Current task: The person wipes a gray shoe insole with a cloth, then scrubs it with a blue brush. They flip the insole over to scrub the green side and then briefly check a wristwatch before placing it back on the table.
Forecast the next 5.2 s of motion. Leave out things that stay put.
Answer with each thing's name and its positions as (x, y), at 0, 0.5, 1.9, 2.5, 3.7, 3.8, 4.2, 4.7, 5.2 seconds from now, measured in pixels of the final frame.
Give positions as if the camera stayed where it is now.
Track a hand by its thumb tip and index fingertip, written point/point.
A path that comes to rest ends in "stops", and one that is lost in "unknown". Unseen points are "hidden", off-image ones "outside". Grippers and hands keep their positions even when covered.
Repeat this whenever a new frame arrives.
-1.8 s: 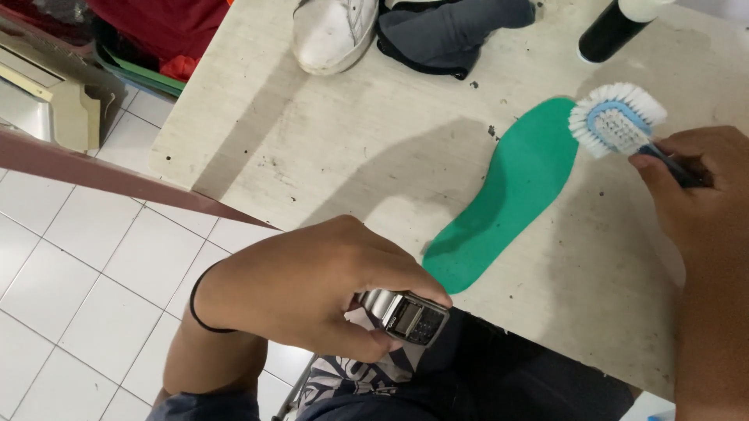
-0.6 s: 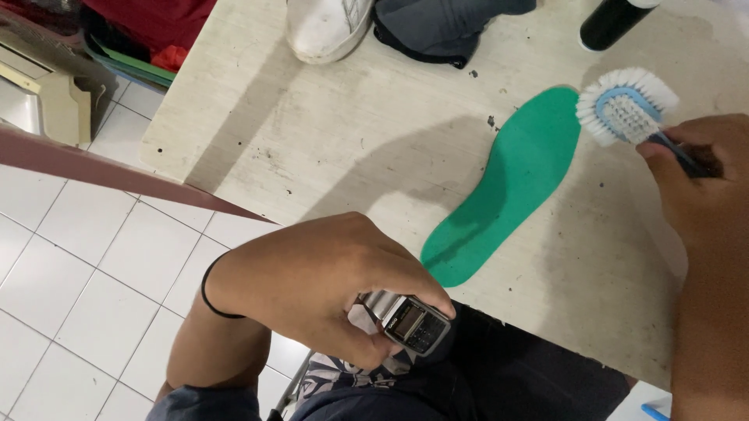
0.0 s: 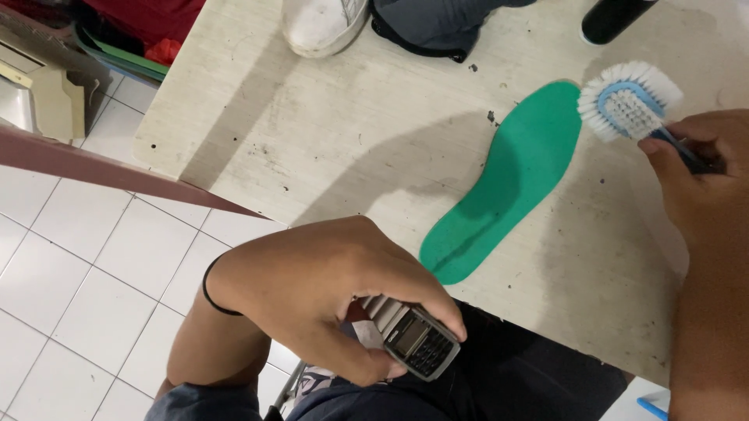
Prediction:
silver calculator wristwatch: (420, 343) (444, 323) (446, 321) (446, 320) (459, 337) (462, 337) (458, 340) (459, 324) (448, 309)
left hand: (406, 369)/(460, 335) (438, 334)/(489, 320) (441, 322)/(489, 319) (446, 325)/(495, 312) (453, 372)/(486, 317) (455, 370)/(480, 316) (447, 368)/(486, 330) (459, 345)/(489, 311) (447, 325)/(492, 261)

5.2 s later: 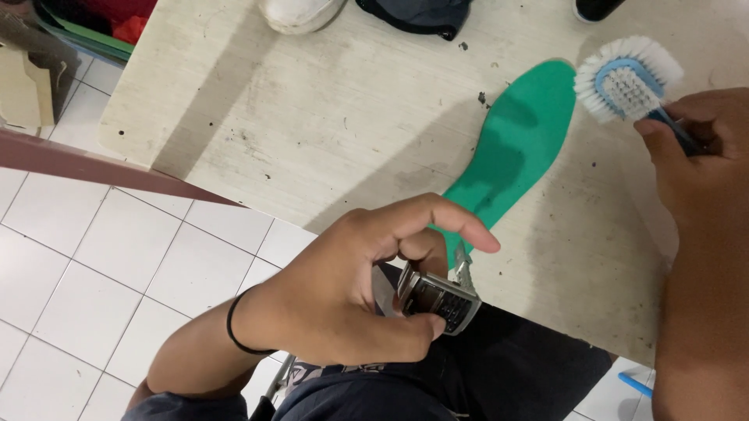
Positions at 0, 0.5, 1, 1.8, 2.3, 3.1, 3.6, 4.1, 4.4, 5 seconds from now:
silver calculator wristwatch: (441, 303) (456, 306) (441, 309) (468, 373) (468, 382) (471, 377) (472, 375) (469, 380) (471, 383) (469, 389)
left hand: (441, 319)/(487, 252) (471, 320)/(501, 301) (454, 324)/(487, 307) (458, 404)/(491, 366) (458, 407)/(495, 383) (465, 408)/(500, 377) (465, 409)/(501, 375) (462, 413)/(499, 382) (463, 416)/(498, 380) outside/(491, 384)

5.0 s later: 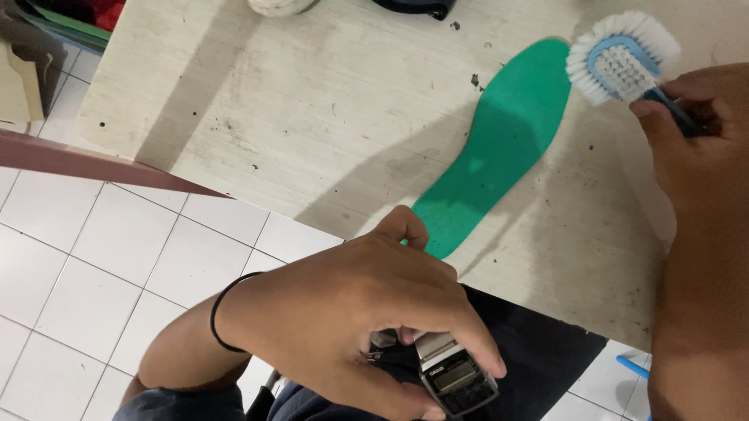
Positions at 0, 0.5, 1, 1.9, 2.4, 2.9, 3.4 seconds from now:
silver calculator wristwatch: (459, 381) (243, 27) (208, 13) (181, 3) (186, 26) (169, 21) (169, 21)
left hand: (448, 416)/(486, 373) (290, 55)/(242, 19) outside (187, 29)/(167, 6) (186, 54)/(159, 49) (302, 105)/(275, 69) (295, 79)/(217, 33)

